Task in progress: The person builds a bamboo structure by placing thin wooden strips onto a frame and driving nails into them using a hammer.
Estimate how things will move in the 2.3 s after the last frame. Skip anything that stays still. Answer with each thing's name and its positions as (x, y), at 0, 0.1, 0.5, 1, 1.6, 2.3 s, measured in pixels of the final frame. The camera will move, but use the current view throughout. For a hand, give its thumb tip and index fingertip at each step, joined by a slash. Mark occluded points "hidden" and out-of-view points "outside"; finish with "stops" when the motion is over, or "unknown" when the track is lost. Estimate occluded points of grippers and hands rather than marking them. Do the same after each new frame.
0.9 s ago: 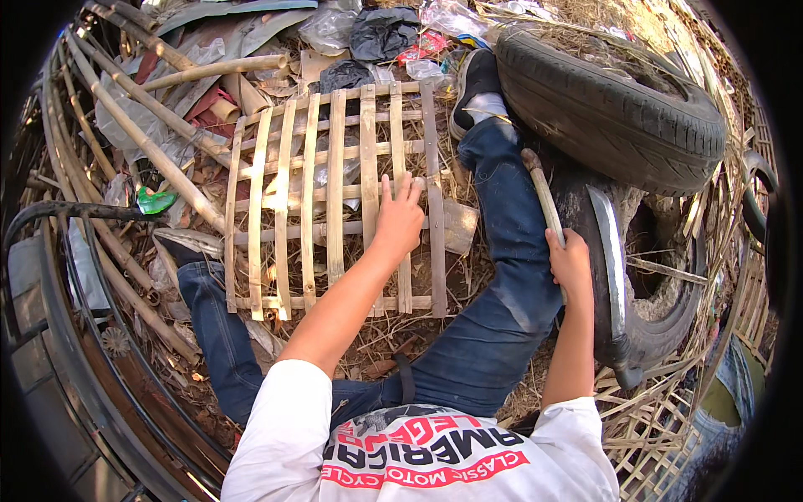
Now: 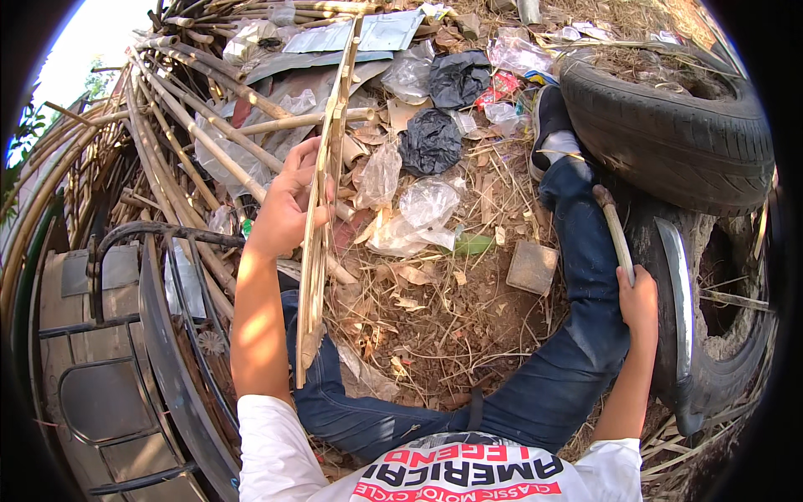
bamboo lattice panel: (326, 195) (325, 197) (419, 235) (425, 245) stops
left hand: (337, 212)/(332, 198) (338, 217)/(330, 202) (477, 259)/(475, 243) (503, 279)/(502, 252) (372, 325)/(356, 319) (380, 328)/(392, 319)
right hand: (621, 267)/(630, 280) (620, 267)/(628, 281) (622, 265)/(629, 278) (625, 267)/(633, 279) (633, 260)/(644, 265) (629, 264)/(639, 273)

